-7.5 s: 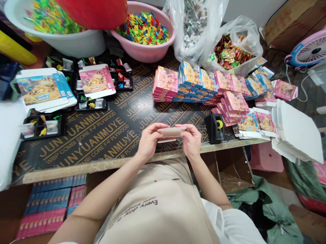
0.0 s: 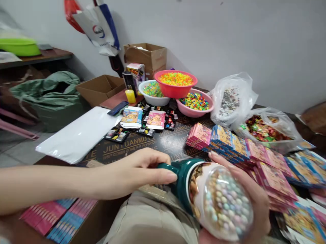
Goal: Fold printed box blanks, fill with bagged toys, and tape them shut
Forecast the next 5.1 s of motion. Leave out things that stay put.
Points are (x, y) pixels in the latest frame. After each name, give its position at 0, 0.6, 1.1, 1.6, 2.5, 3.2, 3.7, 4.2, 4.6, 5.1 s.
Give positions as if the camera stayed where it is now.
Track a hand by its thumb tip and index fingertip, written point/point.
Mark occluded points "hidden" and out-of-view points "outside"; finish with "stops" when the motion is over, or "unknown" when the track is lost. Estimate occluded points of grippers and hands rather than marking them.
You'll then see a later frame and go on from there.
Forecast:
pink printed box: hidden (184, 176) (184, 176) (184, 175) (183, 176) (159, 167) (88, 169) (89, 162) (140, 159) (182, 185)
green mug with domed lid: (209, 193) (133, 109) (114, 93) (116, 93) (116, 93) (116, 93) (116, 93) (116, 93) (116, 93) hidden
black tray of bagged toys: (117, 135) (117, 135) (117, 135) (117, 135) (117, 135) (117, 135) (115, 136) (123, 146) (166, 157) (201, 193)
left hand: (184, 177)/(163, 182) (121, 105)/(117, 111) (124, 94)/(124, 95) (127, 102)/(125, 103) (188, 192)/(190, 168) (161, 178)/(169, 163) (93, 173)/(92, 149) (97, 165)/(89, 143) (141, 169)/(149, 145) (181, 197)/(195, 176)
right hand: outside/(234, 178) (187, 154)/(201, 136) (195, 168)/(197, 163) (188, 165)/(190, 160) (208, 183)/(208, 178) (151, 144)/(151, 137) (113, 143)/(119, 129) (123, 153)/(124, 137) (164, 169)/(165, 148) (198, 204)/(194, 175)

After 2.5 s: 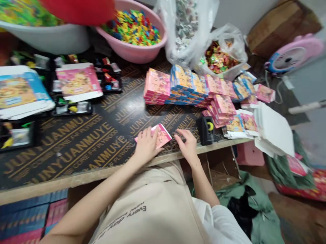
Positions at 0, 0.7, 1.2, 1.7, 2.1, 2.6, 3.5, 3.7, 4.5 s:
pink printed box: (154, 138) (122, 143) outside outside (84, 151) (154, 148) (166, 142) (165, 144) (167, 146)
black tray of bagged toys: (15, 135) (15, 135) (8, 138) (46, 145) (123, 131) (173, 146) hidden hidden hidden
left hand: (163, 149)/(158, 128) (128, 154)/(130, 135) outside outside (91, 162)/(80, 130) (155, 159)/(163, 136) (161, 140)/(167, 135) (158, 138)/(160, 141) (164, 148)/(165, 147)
right hand: (177, 135)/(177, 130) (89, 125)/(83, 114) (9, 152)/outside (52, 155)/(28, 134) (125, 145)/(113, 122) (171, 156)/(161, 136) (178, 126)/(169, 126) (167, 134)/(172, 135) (175, 143)/(173, 140)

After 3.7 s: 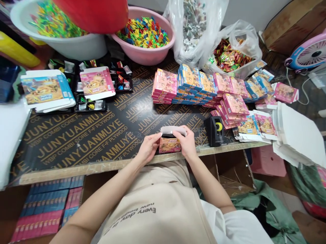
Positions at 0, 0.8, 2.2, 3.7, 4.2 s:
pink printed box: (170, 142) (172, 144) (173, 147) (179, 137) (180, 138)
left hand: (163, 134)/(165, 138) (168, 144)/(170, 143) (162, 152)/(169, 152) (176, 138)/(185, 133) (175, 141)/(185, 137)
right hand: (172, 131)/(177, 133) (180, 140)/(178, 138) (184, 150)/(180, 149) (226, 148)/(224, 149) (185, 143)/(178, 141)

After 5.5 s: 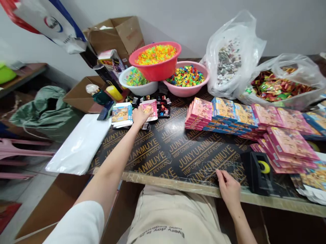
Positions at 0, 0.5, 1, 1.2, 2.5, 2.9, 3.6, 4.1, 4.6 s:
pink printed box: (149, 110) (151, 111) (152, 111) (153, 111) (190, 161) (191, 164) (192, 166) (191, 165) (209, 169)
flat pink box blank: hidden hidden hidden (157, 120) (172, 134) stops
right hand: (217, 172)/(216, 175) (217, 172)/(216, 175) (217, 172)/(216, 175) (216, 171)/(216, 175) (195, 164)/(195, 161) (207, 164)/(202, 162) (203, 166)/(200, 164) (282, 196)/(285, 187) (276, 192)/(275, 195)

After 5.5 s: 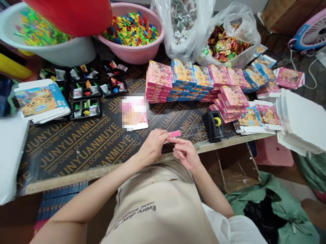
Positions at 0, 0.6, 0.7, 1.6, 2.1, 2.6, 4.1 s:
pink printed box: (171, 136) (152, 136) (128, 139) (106, 143) (96, 129) (133, 144) (161, 142)
black tray of bagged toys: (114, 88) (114, 88) (114, 88) (112, 92) (110, 109) (150, 139) hidden
left hand: (165, 140)/(173, 135) (147, 143)/(157, 142) (123, 152)/(136, 151) (110, 149)/(114, 126) (113, 136)/(83, 117) (142, 153)/(138, 129) (153, 138)/(154, 133)
right hand: (175, 147)/(168, 142) (178, 121)/(175, 124) (154, 117)/(154, 113) (119, 98)/(108, 80) (119, 119)/(99, 97) (147, 149)/(137, 126) (171, 135)/(170, 126)

